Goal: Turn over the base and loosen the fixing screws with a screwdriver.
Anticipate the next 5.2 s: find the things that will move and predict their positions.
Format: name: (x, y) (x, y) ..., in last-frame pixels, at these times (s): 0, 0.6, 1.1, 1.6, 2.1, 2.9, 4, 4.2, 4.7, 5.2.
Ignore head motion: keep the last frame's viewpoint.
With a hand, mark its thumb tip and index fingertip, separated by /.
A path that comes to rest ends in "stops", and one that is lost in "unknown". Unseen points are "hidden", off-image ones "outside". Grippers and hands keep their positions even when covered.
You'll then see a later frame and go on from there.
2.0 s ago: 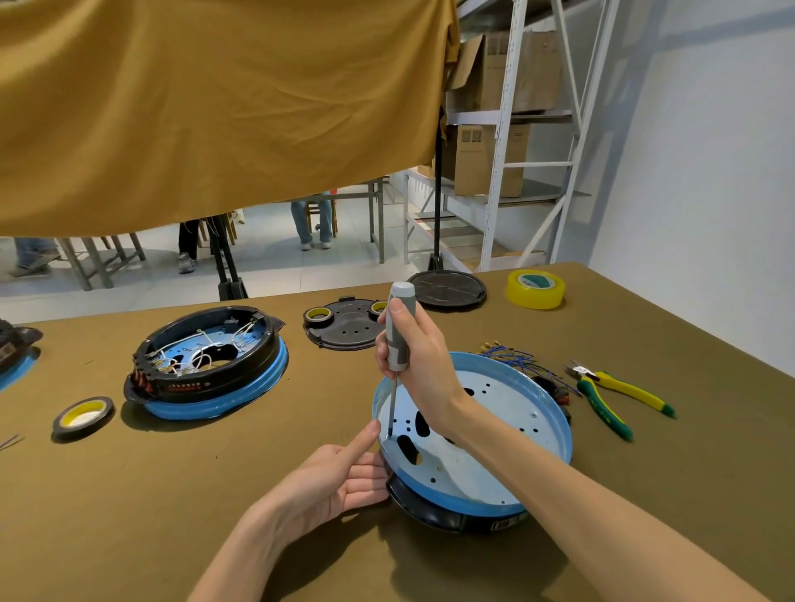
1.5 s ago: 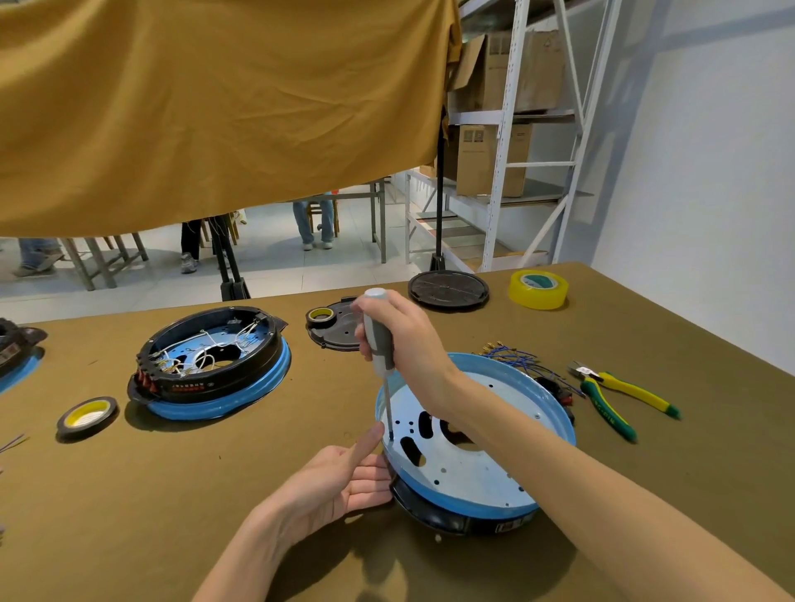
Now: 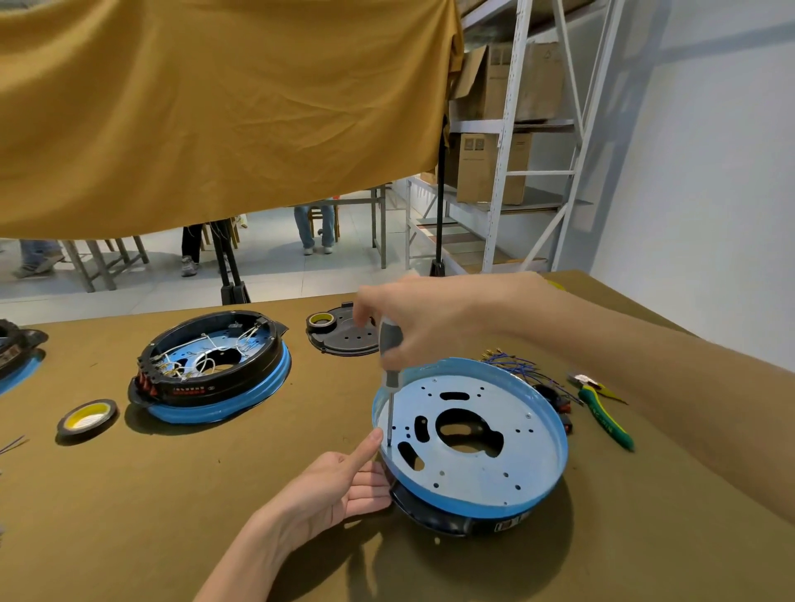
right hand: (375, 356)/(368, 330) (349, 348)/(400, 332) (362, 354)/(372, 330) (372, 360)/(361, 328) (378, 382)/(356, 344) (372, 374)/(362, 338) (377, 374)/(357, 346) (349, 364)/(381, 326) (352, 353)/(373, 331) (394, 369)/(366, 340)

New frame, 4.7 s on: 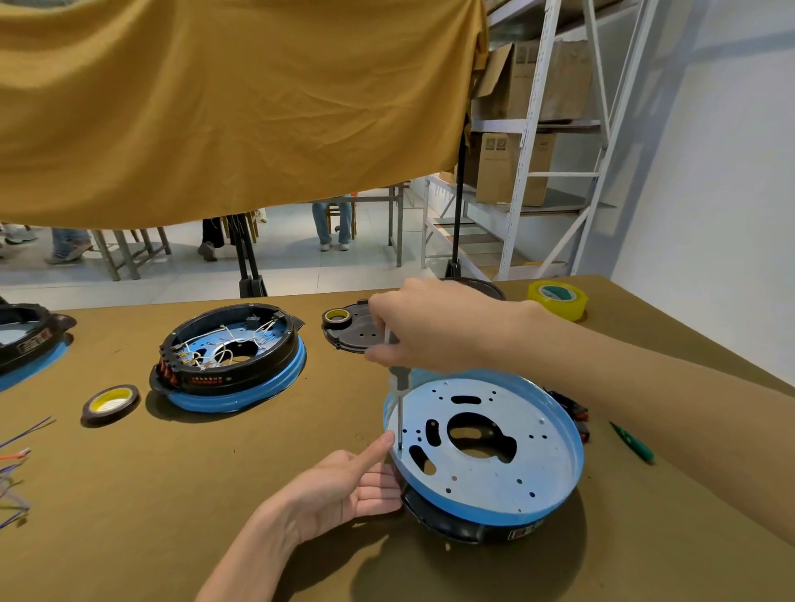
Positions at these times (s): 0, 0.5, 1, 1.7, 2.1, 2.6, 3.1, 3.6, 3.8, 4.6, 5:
right hand: (368, 350)/(390, 330) (410, 368)/(383, 338) (395, 377)/(391, 340) (397, 372)/(380, 338) (382, 376)/(382, 337) (386, 357)/(405, 334) (401, 377)/(384, 346) (381, 358)/(404, 328) (408, 380)/(380, 353) (394, 368)/(392, 332) (385, 360)/(392, 325)

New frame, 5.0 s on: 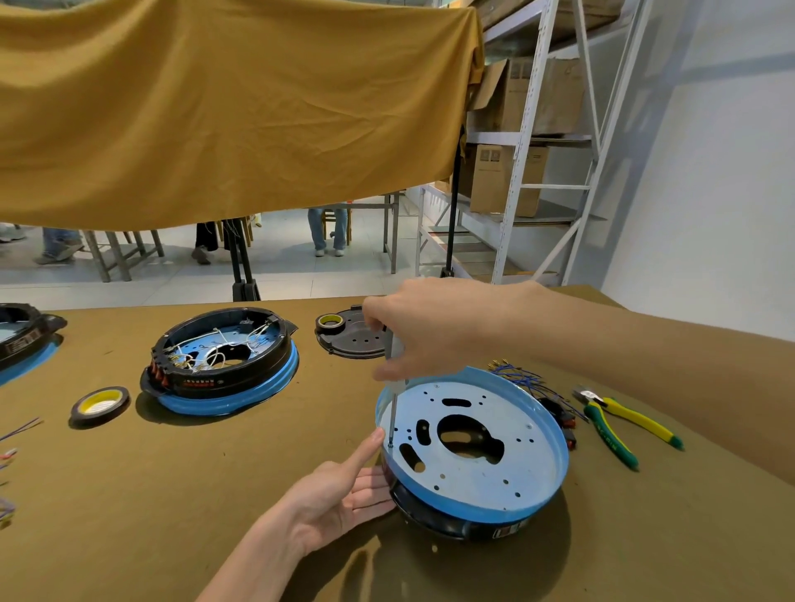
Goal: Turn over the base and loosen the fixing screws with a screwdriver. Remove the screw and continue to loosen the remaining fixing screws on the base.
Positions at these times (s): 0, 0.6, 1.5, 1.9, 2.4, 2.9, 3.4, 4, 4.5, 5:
grey-handled screwdriver: (397, 380) (399, 368) (410, 372) (402, 378) (406, 376) (409, 387) (467, 325) (576, 440) (556, 449) (557, 453)
round blue and black base: (472, 452) (478, 451) (477, 453) (476, 455) (475, 455) (475, 455) (469, 449) (433, 426) (430, 421) (438, 425)
left hand: (393, 439)/(394, 477) (399, 441)/(396, 483) (399, 444)/(395, 482) (398, 445)/(397, 483) (397, 447)/(397, 483) (395, 445)/(396, 481) (392, 435)/(392, 470) (366, 419)/(357, 447) (371, 428)/(362, 460) (380, 438)/(376, 469)
right hand: (377, 365)/(384, 330) (396, 366)/(375, 335) (373, 352)/(408, 336) (382, 367)/(386, 341) (407, 375)/(380, 353) (380, 374)/(398, 342) (474, 303)/(485, 320) (575, 450)/(577, 444) (545, 445)/(556, 439) (516, 392)/(513, 394)

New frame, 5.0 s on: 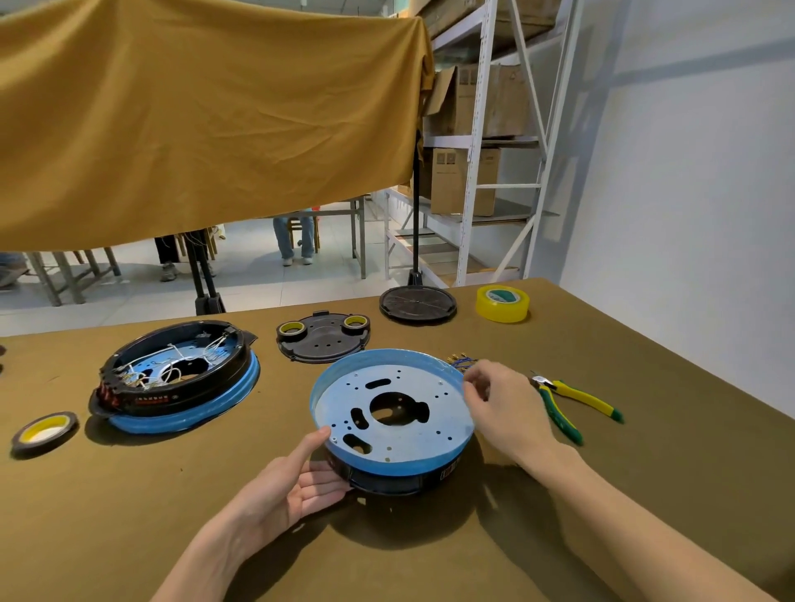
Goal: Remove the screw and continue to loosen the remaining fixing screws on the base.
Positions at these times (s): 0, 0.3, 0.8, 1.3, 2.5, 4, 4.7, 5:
right hand: (465, 382)/(463, 384) (343, 421)/(346, 422) (329, 432)/(325, 431) (327, 436)/(328, 429) (333, 442)/(326, 433) (335, 438)/(327, 438) (332, 439)/(329, 438) (330, 432)/(325, 428)

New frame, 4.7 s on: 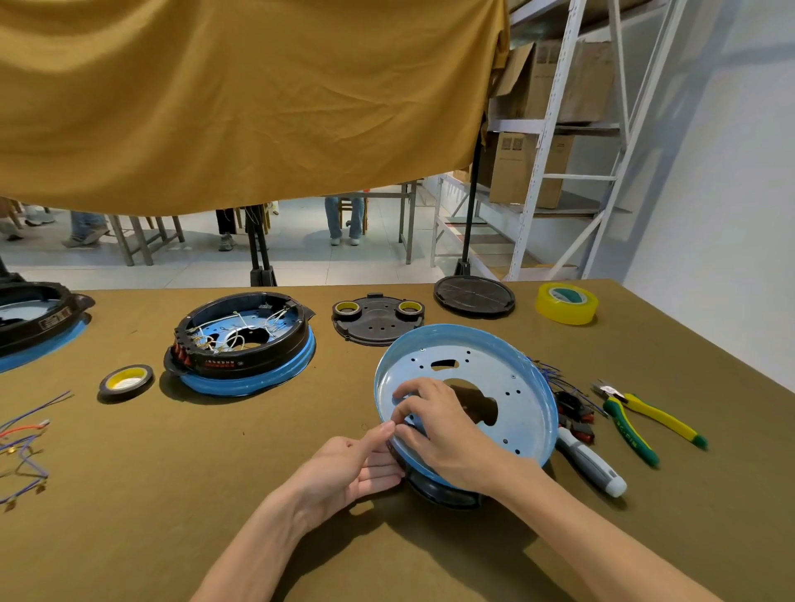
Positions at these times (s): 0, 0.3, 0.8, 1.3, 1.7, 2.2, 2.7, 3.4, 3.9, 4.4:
grey-handled screwdriver: (579, 453) (579, 453) (579, 453) (577, 447) (576, 442) (574, 435) (536, 421) (587, 425) (571, 415) (589, 396)
round blue and black base: (465, 413) (464, 414) (458, 414) (417, 392) stops
long silver screw: hidden hidden (394, 386) (550, 403) (544, 430) (572, 447) stops
left hand: (400, 426)/(401, 448) (400, 424)/(398, 447) (395, 415)/(391, 452) (369, 407)/(363, 436) (369, 406)/(361, 434) (372, 408)/(367, 433) (378, 410)/(371, 435) stops
right hand: (391, 426)/(388, 424) (391, 418)/(385, 413) (416, 380)/(409, 381) (528, 421)/(528, 418) (526, 431)/(516, 424) (564, 437)/(575, 431) (517, 423)/(527, 428) (570, 416)/(587, 420) (544, 404)/(565, 410) (578, 399)/(575, 397)

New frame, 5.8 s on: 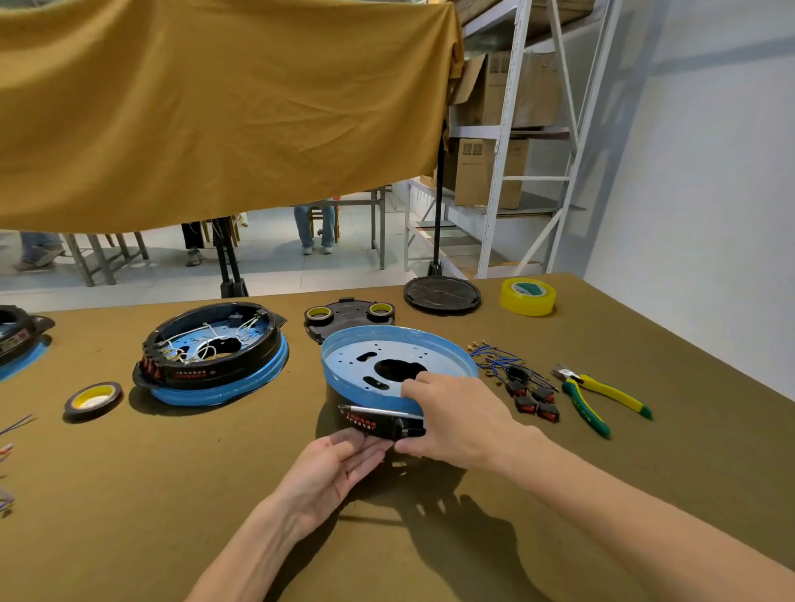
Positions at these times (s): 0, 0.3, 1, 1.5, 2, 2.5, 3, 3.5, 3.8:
grey-handled screwdriver: (412, 417) (415, 393) (428, 421) (443, 400) (454, 409) (456, 458) (482, 463) stops
tiny metal nut: hidden hidden hidden hidden (385, 438) (406, 442) (436, 451) (522, 408) (522, 411)
left hand: (360, 446)/(375, 434) (368, 445)/(381, 427) (324, 430)/(329, 413) (363, 442)/(364, 426) (382, 444)/(386, 435) (406, 446)/(409, 433) (429, 449)/(437, 445) (436, 453)/(441, 431) (431, 456)/(441, 437)
right hand: (392, 434)/(405, 401) (410, 404)/(401, 375) (419, 434)/(414, 412) (429, 408)/(421, 375) (442, 429)/(435, 396) (442, 457)/(441, 448) (437, 456)/(431, 438) (524, 408)/(523, 407) (525, 400)/(526, 401)

